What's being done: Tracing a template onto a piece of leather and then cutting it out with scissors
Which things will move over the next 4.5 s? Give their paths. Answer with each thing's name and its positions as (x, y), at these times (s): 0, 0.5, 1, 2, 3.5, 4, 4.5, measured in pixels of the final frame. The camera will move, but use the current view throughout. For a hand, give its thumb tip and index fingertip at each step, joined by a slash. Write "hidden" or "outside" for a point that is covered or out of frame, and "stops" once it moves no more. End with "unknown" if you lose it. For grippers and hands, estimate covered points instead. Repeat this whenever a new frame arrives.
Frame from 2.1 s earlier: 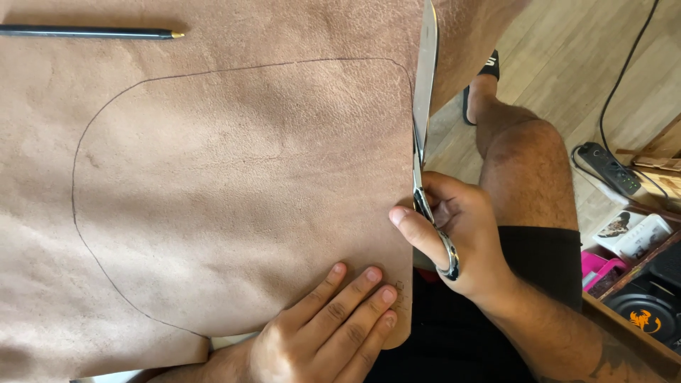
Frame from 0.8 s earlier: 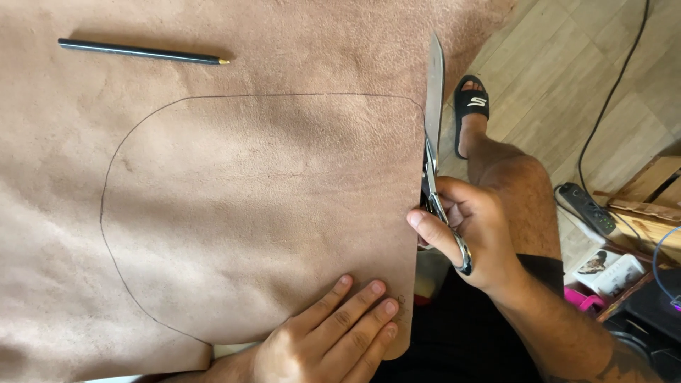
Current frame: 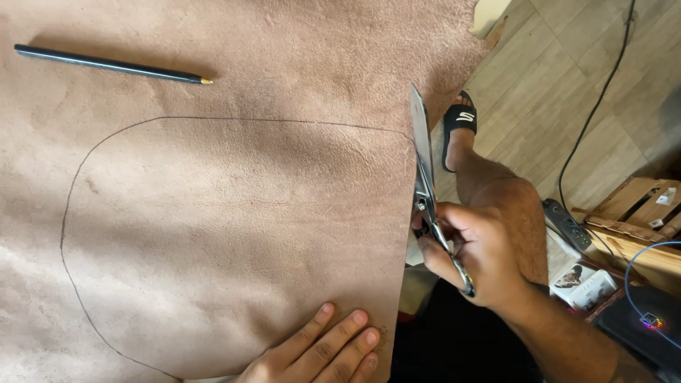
large metal scissors: (426, 200) (442, 198) (397, 224) (396, 206) (432, 194) (421, 221) (362, 280)
large brown leather hide: (234, 183) (242, 185) (206, 181) (209, 212) (222, 237) (252, 236) (220, 254)
left hand: (359, 368)/(376, 351) (361, 367)/(380, 352) outside/(326, 366) (364, 252)/(322, 179) (345, 263)/(320, 189) (167, 305)/(87, 307) (148, 330)/(59, 330)
right hand: (419, 240)/(415, 232) (439, 244)/(433, 232) (396, 266)/(391, 262) (393, 246)/(390, 240) (447, 224)/(454, 225) (437, 261)/(431, 251) (377, 318)/(376, 309)

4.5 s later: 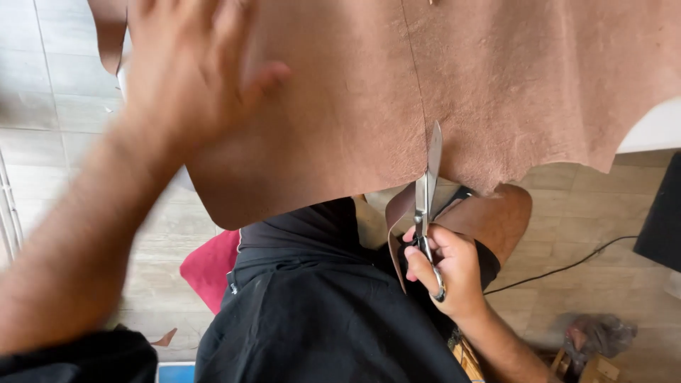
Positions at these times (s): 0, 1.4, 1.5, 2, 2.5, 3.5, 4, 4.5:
large metal scissors: (424, 213) (437, 216) (437, 216) (437, 216) (437, 199) (439, 184) (436, 182) (432, 187)
large brown leather hide: (372, 85) (353, 106) (353, 107) (353, 107) (353, 108) (354, 102) stops
left hand: (284, 69)/outside (395, 194)/(416, 213) (395, 192)/(416, 212) (394, 195)/(415, 214) (395, 198)/(416, 221) (392, 199)/(414, 225) stops
right hand: (408, 246)/(406, 240) (421, 251)/(418, 242) (422, 252)/(419, 244) (421, 254)/(418, 242) (418, 233)/(414, 228) (423, 227)/(425, 229) (423, 223)/(419, 219) (416, 225)/(419, 230)

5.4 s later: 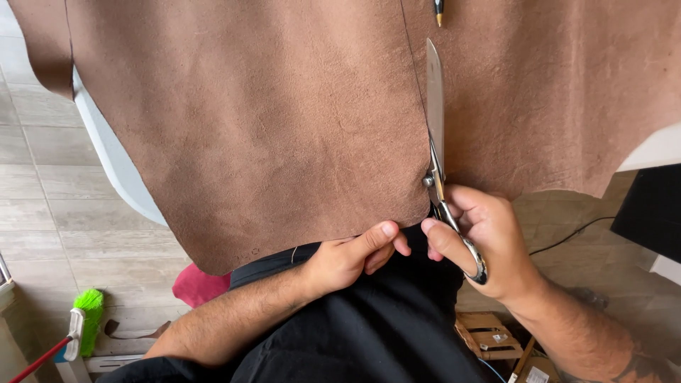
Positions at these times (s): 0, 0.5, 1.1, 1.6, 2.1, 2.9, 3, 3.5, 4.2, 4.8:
large metal scissors: (436, 178) (435, 183) (427, 194) (436, 198) (435, 208) (432, 188) (433, 190) (430, 172) (432, 175) (429, 152)
large brown leather hide: (346, 106) (347, 109) (343, 93) (341, 79) (343, 64) (340, 66) (337, 64) (333, 62) stops
left hand: (389, 224)/(411, 249) (387, 225)/(407, 247) (372, 174)/(348, 84) (362, 155)/(313, 25) (357, 143)/(310, 26) (358, 147)/(308, 27) stops
right hand: (423, 221)/(430, 236) (421, 224)/(436, 241) (416, 233)/(419, 231) (421, 242)/(462, 251) (426, 245)/(454, 254) (420, 229)/(461, 238) (421, 232)/(461, 242) (414, 221)/(442, 228) (418, 220)/(449, 230) (414, 199)/(453, 213)

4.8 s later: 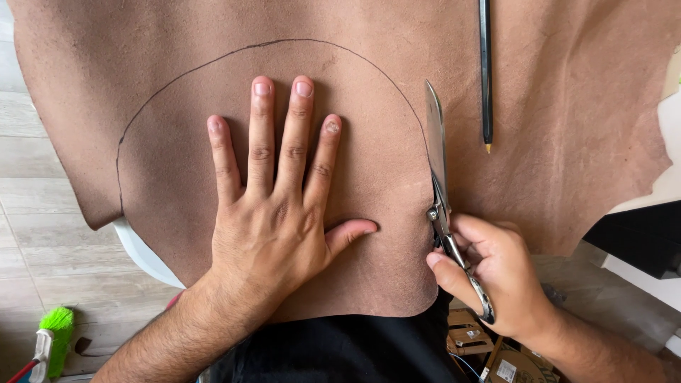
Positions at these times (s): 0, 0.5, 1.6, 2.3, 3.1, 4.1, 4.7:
large metal scissors: (441, 211) (442, 215) (455, 197) (457, 177) (453, 165) (454, 149) (462, 144)
large brown leather hide: (367, 147) (363, 145) (357, 137) (353, 131) (354, 127) (351, 116) (353, 109)
right hand: (428, 256)/(463, 269) (431, 256)/(471, 270) (447, 240)/(458, 245) (459, 225)/(453, 212) (450, 215)/(475, 222) (461, 203)/(455, 184) (479, 192)/(482, 189)

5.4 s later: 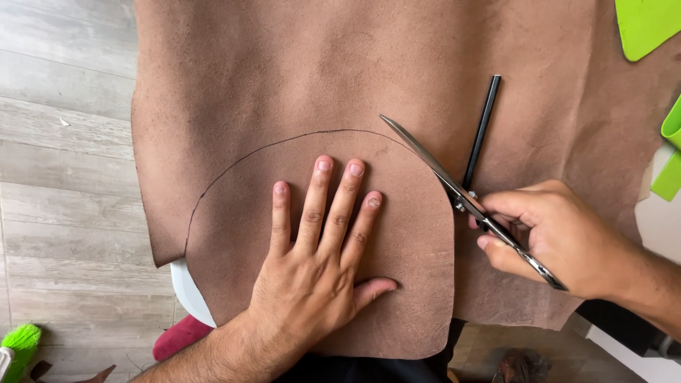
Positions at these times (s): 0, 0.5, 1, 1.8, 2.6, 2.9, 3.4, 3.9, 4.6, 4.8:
large metal scissors: (466, 199) (470, 191) (461, 183) (450, 168) (438, 153) (447, 148) (560, 243) (570, 268) outside outside
large brown leather hide: (396, 176) (398, 171) (401, 164) (407, 153) (407, 145) (406, 139) (404, 140) (450, 180) (518, 193) (522, 177)
left hand: (407, 288)/(381, 192) (407, 288)/(380, 194) (407, 290)/(380, 195) (408, 292)/(381, 198) (407, 292)/(382, 197) (407, 290)/(381, 196) (405, 297)/(389, 199) (418, 298)/(427, 213) (545, 283)/(531, 206) (546, 256)/(543, 196)
right hand: (478, 243)/(481, 237) (489, 239)/(478, 220) (482, 220)/(483, 217) (478, 201)/(488, 201) (483, 176)/(498, 178) (490, 167)/(492, 172) (564, 285)/(550, 254) (555, 275)/(593, 257) (660, 216)/outside (668, 198)/outside

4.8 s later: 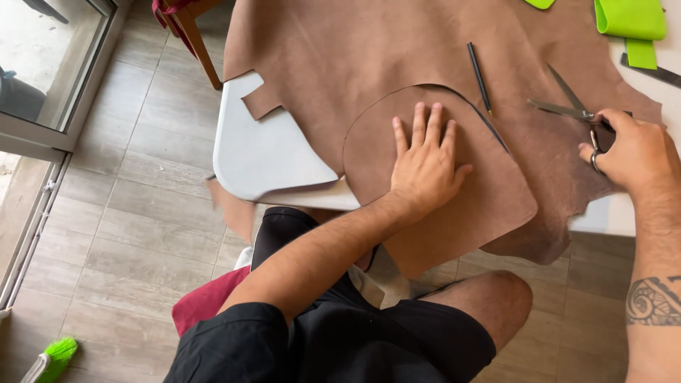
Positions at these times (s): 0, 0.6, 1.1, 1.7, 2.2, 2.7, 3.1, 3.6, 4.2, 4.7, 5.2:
large metal scissors: (587, 117) (472, 230) (359, 246) (349, 206) (348, 205) (346, 211) (346, 212) (346, 213) (348, 207) (344, 208) (339, 193)
large brown leather hide: (431, 106) (422, 119) (389, 135) (377, 138) (369, 133) (365, 135) (364, 135) (353, 122) (346, 122) (345, 123) (340, 117)
left hand: (469, 167)/(451, 121) (330, 197)/(328, 164) (328, 171)/(332, 164) (330, 179)/(331, 173) (330, 176)/(330, 170) (327, 178)/(327, 174) (327, 178)/(327, 174) (320, 143)/(312, 158) (317, 148)/(307, 166) (316, 147)/(306, 165) (307, 148)/(317, 151)
right hand: (583, 150)/(597, 121) (453, 263)/(445, 238) (351, 277)/(346, 269) (336, 231)/(339, 239) (333, 227)/(339, 238) (333, 232)/(335, 236) (332, 234)/(333, 235) (330, 234)/(333, 237) (333, 230)/(333, 231) (327, 229)/(328, 233) (320, 215)/(321, 217)

